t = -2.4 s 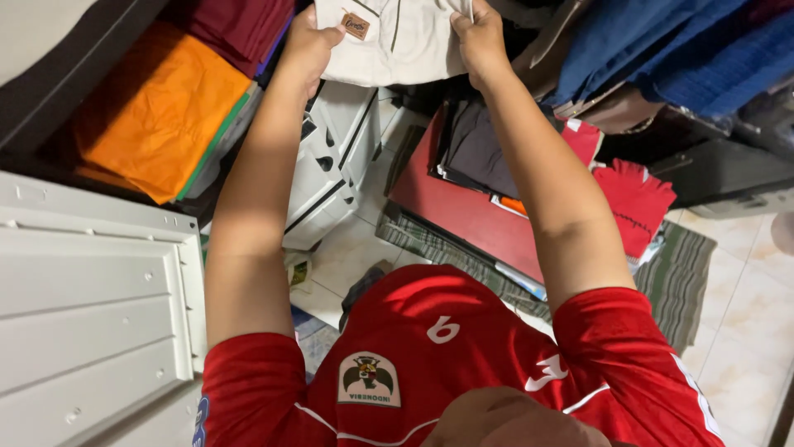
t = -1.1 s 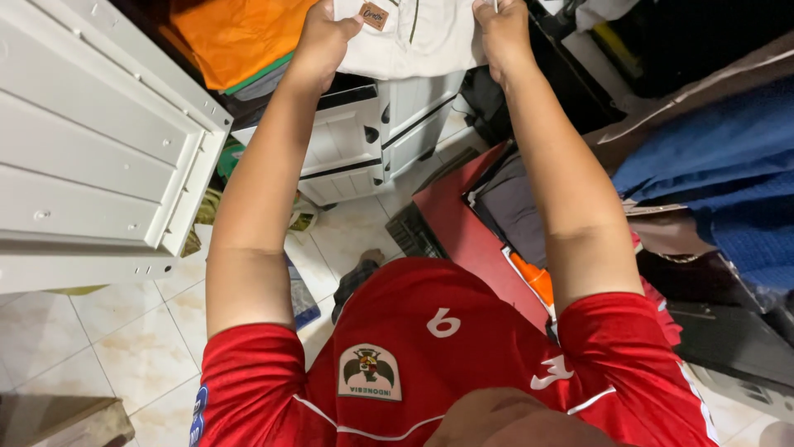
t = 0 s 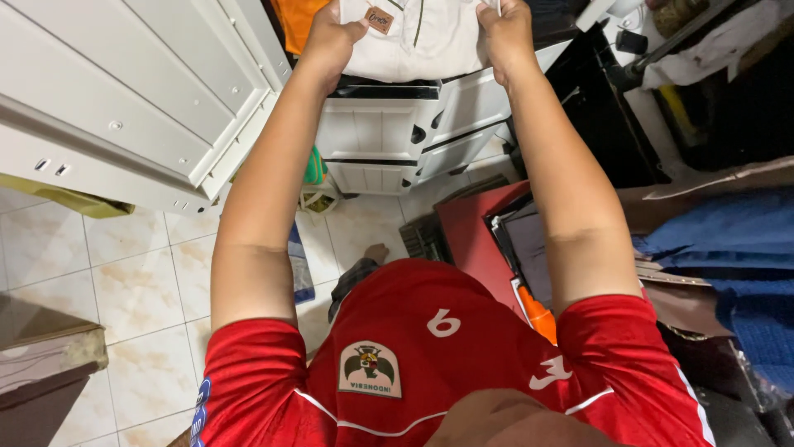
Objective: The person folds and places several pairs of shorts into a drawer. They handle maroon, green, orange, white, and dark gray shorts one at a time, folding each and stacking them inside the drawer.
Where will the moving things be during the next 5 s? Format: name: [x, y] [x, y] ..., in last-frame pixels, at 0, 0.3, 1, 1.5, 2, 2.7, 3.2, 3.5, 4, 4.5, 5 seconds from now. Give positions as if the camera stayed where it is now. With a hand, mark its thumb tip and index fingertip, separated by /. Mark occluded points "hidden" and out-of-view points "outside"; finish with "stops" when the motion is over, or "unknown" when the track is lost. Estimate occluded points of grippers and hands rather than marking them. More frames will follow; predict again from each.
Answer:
white folded shorts with brown label: [416, 32] [401, 32] [388, 28] [381, 24] outside outside outside outside outside outside outside
left hand: [367, 22]/[368, 10] [351, 23]/[352, 9] [339, 22]/[340, 6] [333, 16]/[332, 2] outside outside outside [312, 9]/outside outside outside outside
right hand: [477, 6]/[472, 3] [460, 0]/outside outside outside outside outside outside outside outside outside outside

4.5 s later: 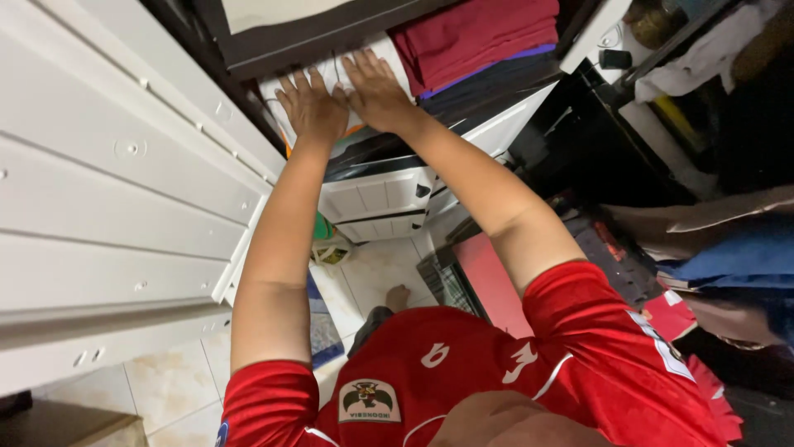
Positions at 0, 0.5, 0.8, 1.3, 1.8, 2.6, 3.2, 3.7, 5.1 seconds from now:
white folded shorts with brown label: [337, 77] [344, 96] [344, 96] [344, 96] [344, 96] [344, 96] [344, 96] [344, 96] hidden
dark gray folded shorts: [593, 248] [593, 248] [593, 248] [593, 248] [593, 248] [593, 248] [593, 248] [593, 248] [661, 302]
left hand: [336, 84]/[310, 68] [330, 91]/[299, 80] [322, 93]/[301, 81] [330, 93]/[307, 91] [318, 86]/[305, 90] [397, 114]/[375, 89] [542, 147]/[533, 116] [589, 228]/[607, 197] [590, 283]/[590, 260]
right hand: [346, 89]/[345, 56] [346, 94]/[349, 61] [342, 98]/[339, 70] [354, 93]/[360, 71] [376, 78]/[372, 57] [409, 126]/[402, 91] [533, 148]/[568, 105] [594, 228]/[624, 190] [621, 329]/[648, 334]

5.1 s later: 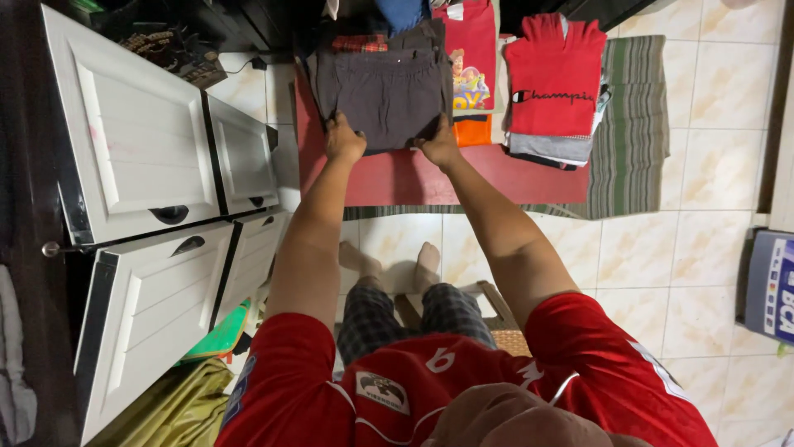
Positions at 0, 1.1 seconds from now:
left hand: [359, 132]/[336, 113] [344, 116]/[339, 120]
right hand: [411, 140]/[432, 111] [423, 122]/[421, 107]

